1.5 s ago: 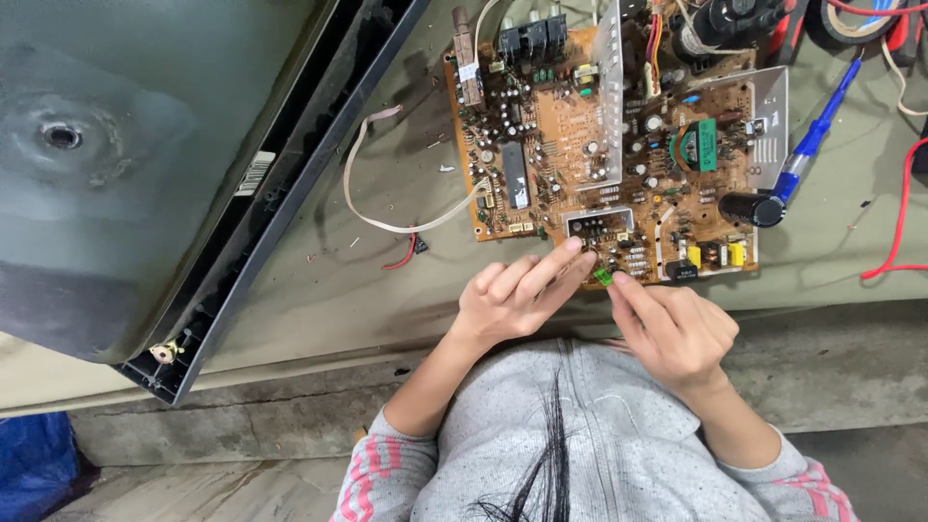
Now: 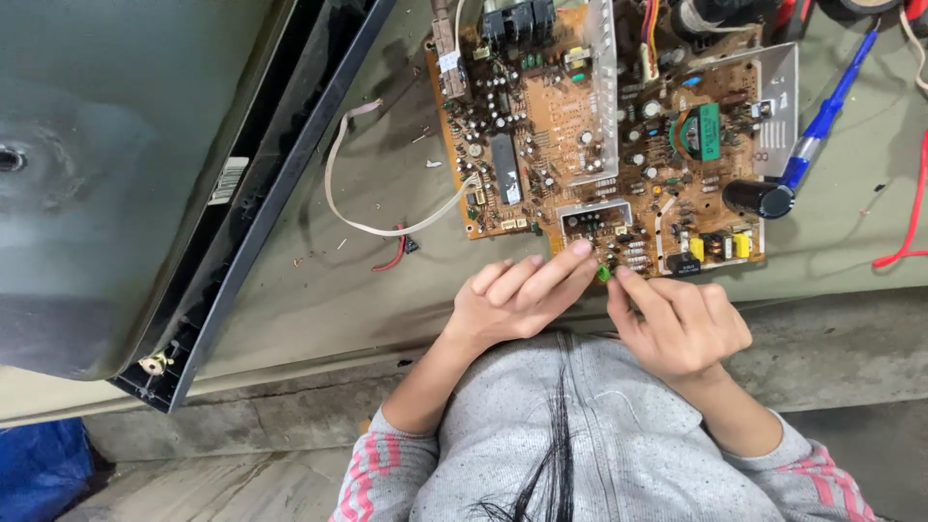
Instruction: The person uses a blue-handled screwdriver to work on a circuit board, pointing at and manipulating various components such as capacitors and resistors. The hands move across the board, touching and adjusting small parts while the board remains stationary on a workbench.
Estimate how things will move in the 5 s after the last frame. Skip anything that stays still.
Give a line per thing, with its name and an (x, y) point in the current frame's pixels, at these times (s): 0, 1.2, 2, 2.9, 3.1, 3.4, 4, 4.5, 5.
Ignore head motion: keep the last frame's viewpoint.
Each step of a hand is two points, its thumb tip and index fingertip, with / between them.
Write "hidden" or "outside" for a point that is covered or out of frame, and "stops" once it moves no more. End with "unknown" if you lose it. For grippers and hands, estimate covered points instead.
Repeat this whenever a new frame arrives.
left hand: (571, 263)/(601, 265) (560, 267)/(577, 266) (574, 273)/(598, 258) (622, 273)/(605, 259) (619, 271)/(605, 258) (617, 271)/(602, 259) (614, 274)/(603, 255) (614, 274)/(602, 258) (613, 274)/(599, 264)
right hand: (616, 272)/(624, 266) (611, 253)/(626, 270) (604, 285)/(635, 279) (660, 267)/(661, 262) stops

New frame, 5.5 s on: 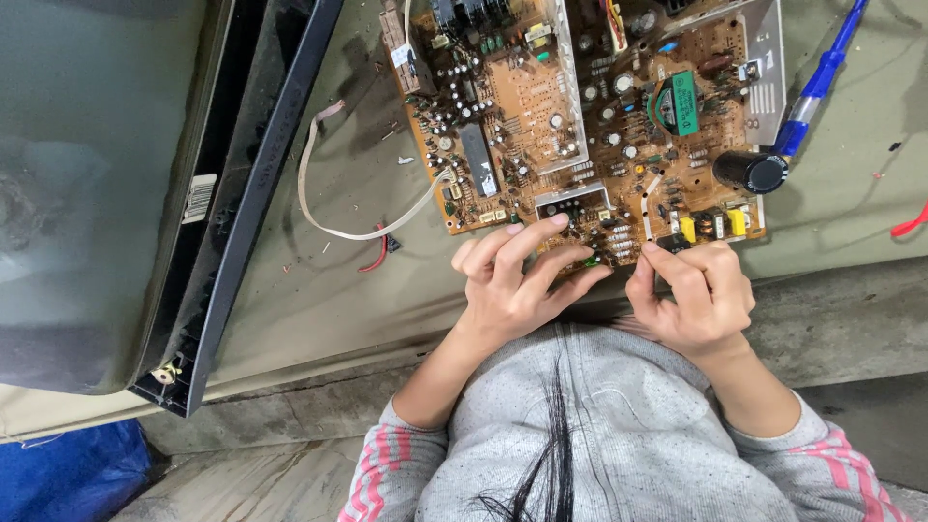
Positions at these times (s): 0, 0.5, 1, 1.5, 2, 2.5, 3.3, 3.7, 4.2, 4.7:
left hand: (602, 261)/(582, 252) (595, 265)/(583, 260) (589, 257)/(586, 259) (590, 256)/(584, 259) (587, 261)/(579, 263) (589, 260)/(575, 258) (589, 277)/(584, 277) (595, 276)/(586, 269) (593, 274)/(585, 268) (581, 273)/(569, 273)
right hand: (647, 253)/(651, 245) (649, 253)/(652, 244) (649, 252)/(652, 243) (646, 253)/(649, 244) (627, 257)/(639, 255) (641, 247)/(636, 252) (611, 264)/(618, 261) (630, 267)/(633, 264) (639, 253)/(639, 249) (634, 250)/(636, 246)

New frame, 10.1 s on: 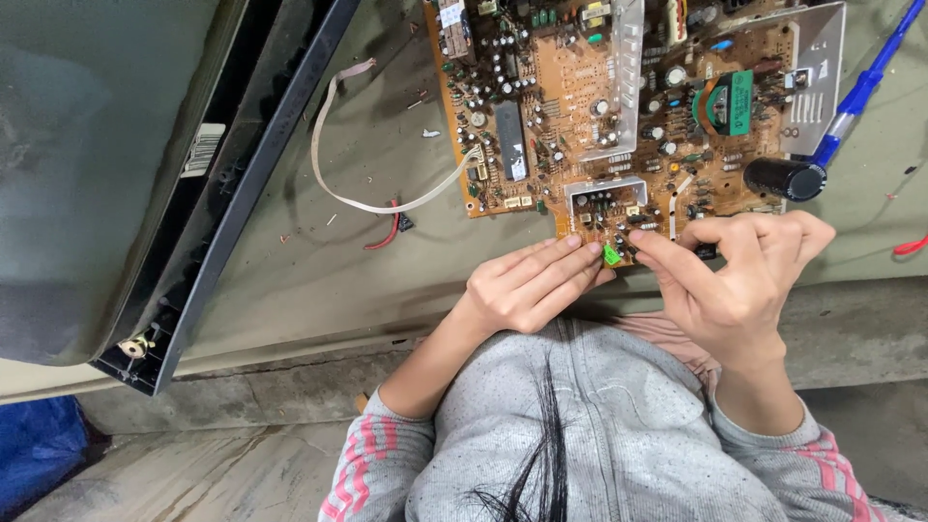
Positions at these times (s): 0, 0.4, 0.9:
right hand: (648, 237)/(638, 232) (646, 240)/(640, 231) (669, 247)/(761, 200)

